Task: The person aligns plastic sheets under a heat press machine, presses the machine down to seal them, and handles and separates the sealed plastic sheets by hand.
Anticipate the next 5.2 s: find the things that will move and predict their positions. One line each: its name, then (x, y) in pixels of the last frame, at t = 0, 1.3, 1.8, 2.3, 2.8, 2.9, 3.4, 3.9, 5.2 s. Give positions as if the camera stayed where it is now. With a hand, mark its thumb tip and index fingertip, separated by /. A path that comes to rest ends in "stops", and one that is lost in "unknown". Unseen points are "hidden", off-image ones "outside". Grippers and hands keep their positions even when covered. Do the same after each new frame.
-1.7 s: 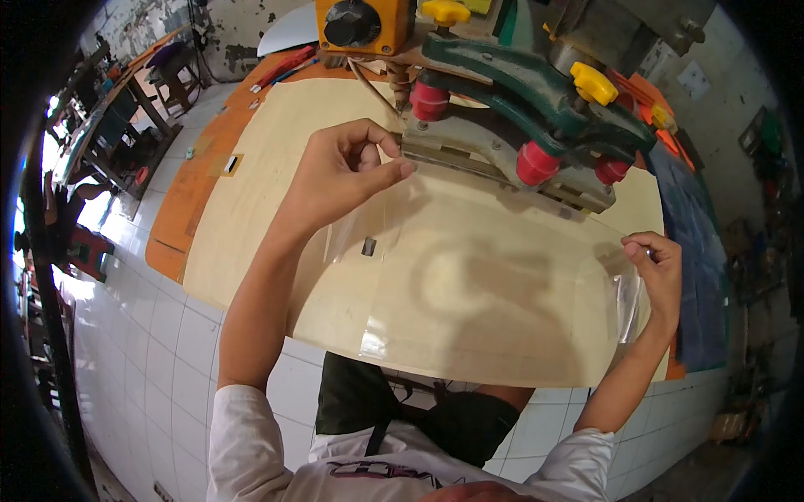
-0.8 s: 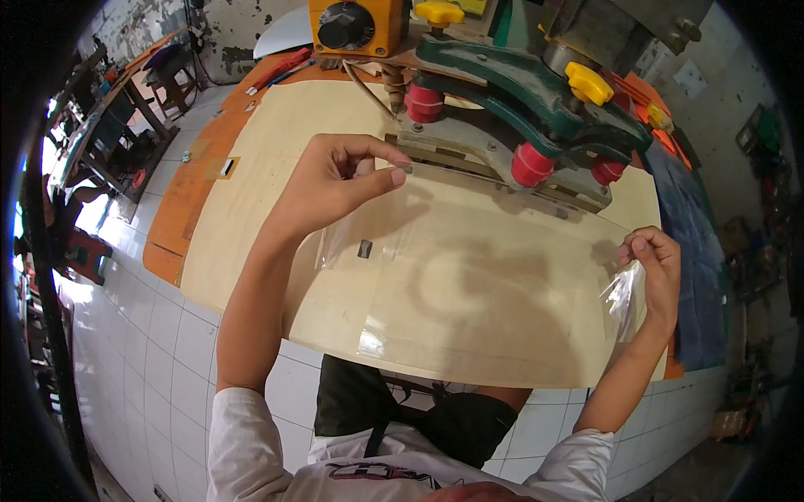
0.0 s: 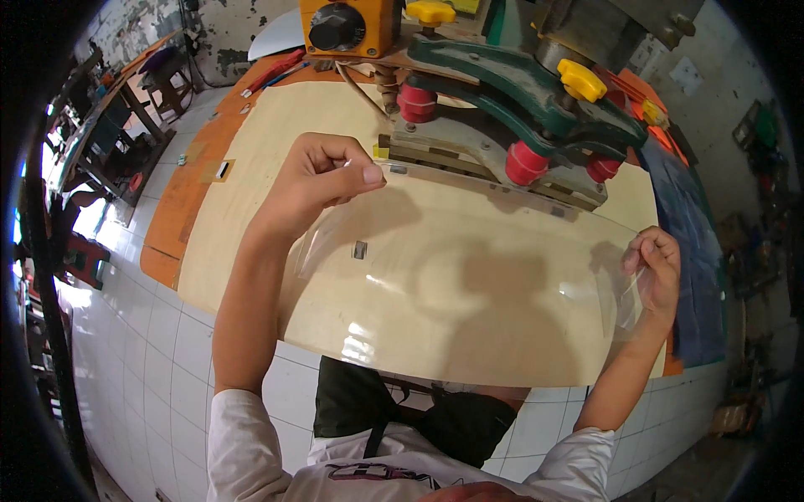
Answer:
clear plastic sheet: (467, 274) (469, 281) (471, 282) (472, 290) (468, 310) (470, 310) (456, 353) (453, 377) (452, 340)
left hand: (377, 175)/(371, 185) (366, 171)/(362, 183) (365, 169)/(364, 180) (380, 173)/(374, 183) (385, 212)/(375, 206) (384, 203)/(377, 189) (355, 305)/(359, 248) (299, 259)/(306, 248) (468, 313)/(480, 282)
right hand: (647, 242)/(634, 247) (644, 242)/(632, 248) (644, 241)/(632, 250) (632, 244)/(623, 249) (581, 262)/(579, 265) (579, 264)/(579, 259) (579, 370)/(577, 325) (643, 324)/(641, 308) (517, 328)/(537, 290)

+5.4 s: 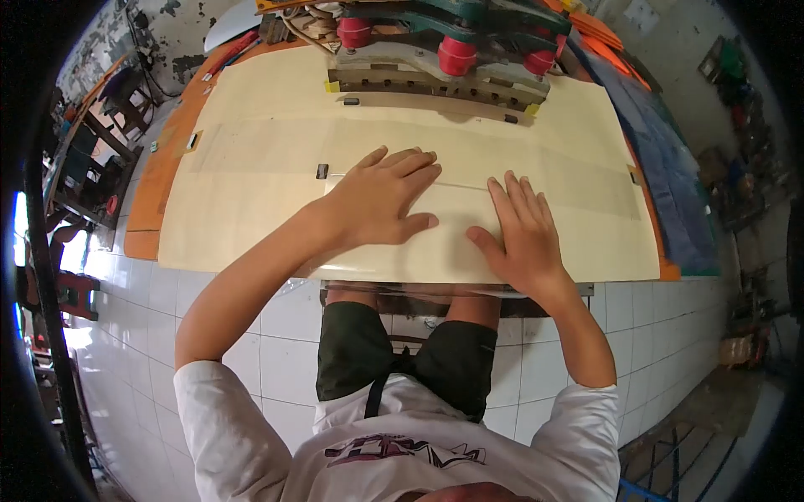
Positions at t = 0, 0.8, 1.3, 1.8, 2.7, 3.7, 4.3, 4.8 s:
clear plastic sheet: (421, 226) (433, 218) (441, 212) (439, 218) (420, 218) (416, 214) (426, 211) (428, 212)
left hand: (431, 221)/(433, 171) (435, 228)/(448, 171) (452, 240)/(455, 168) unknown
right hand: (472, 232)/(497, 183) (414, 226)/(443, 172) (468, 228)/(503, 185) (507, 216)/(536, 187) (490, 212)/(506, 176) (487, 211)/(513, 176) (385, 215)/(410, 171) (496, 220)/(523, 186)

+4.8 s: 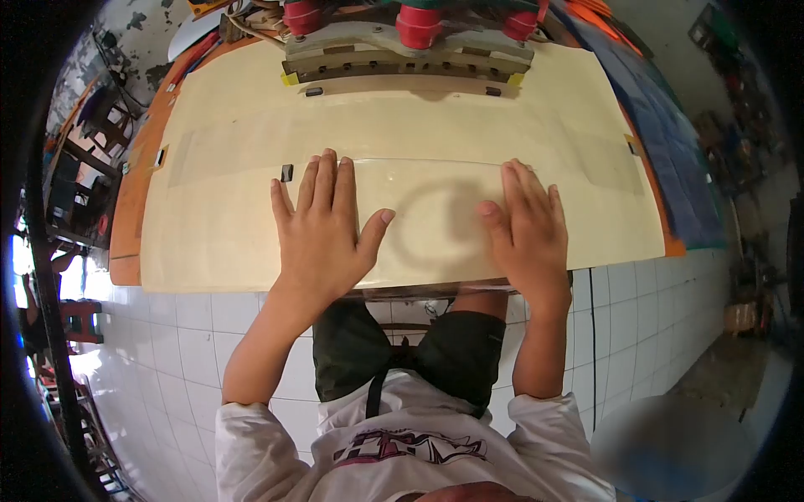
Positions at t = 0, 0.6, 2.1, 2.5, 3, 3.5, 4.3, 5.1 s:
clear plastic sheet: (404, 208) (411, 218) (376, 175) stops
left hand: (382, 212)/(343, 162) (310, 179)/(317, 163) (261, 90)/(230, 85) (250, 90)/(220, 89) (273, 92)/(245, 78) (292, 94)/(269, 75) (305, 99)/(279, 82) (285, 108)/(280, 95)
right hand: (483, 209)/(512, 168) (531, 140)/(552, 113) (529, 93)/(544, 84) (525, 93)/(541, 82) (528, 92)/(542, 81) (521, 94)/(537, 84) (511, 91)/(526, 77) (509, 92)/(519, 84)

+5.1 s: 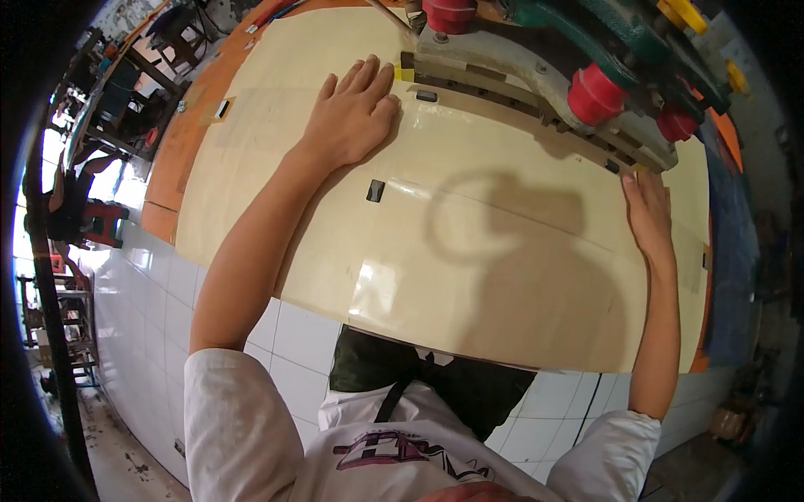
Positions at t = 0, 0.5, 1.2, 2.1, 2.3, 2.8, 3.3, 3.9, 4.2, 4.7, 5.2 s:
clear plastic sheet: (470, 220) (473, 219) (478, 218) (485, 218) (478, 218) (487, 218) (484, 217) (478, 219) (482, 218) stops
left hand: (387, 103)/(384, 85) (389, 104)/(385, 84) (389, 99)/(383, 66) unknown
right hand: (626, 175)/(634, 164) (630, 176)/(636, 176) (635, 177)/(637, 178) (635, 174)/(639, 177) (635, 175)/(639, 180) (637, 177)/(639, 175) (638, 177)/(639, 182) (635, 178)/(636, 172) (634, 178)/(641, 167) (634, 175)/(645, 161) unknown

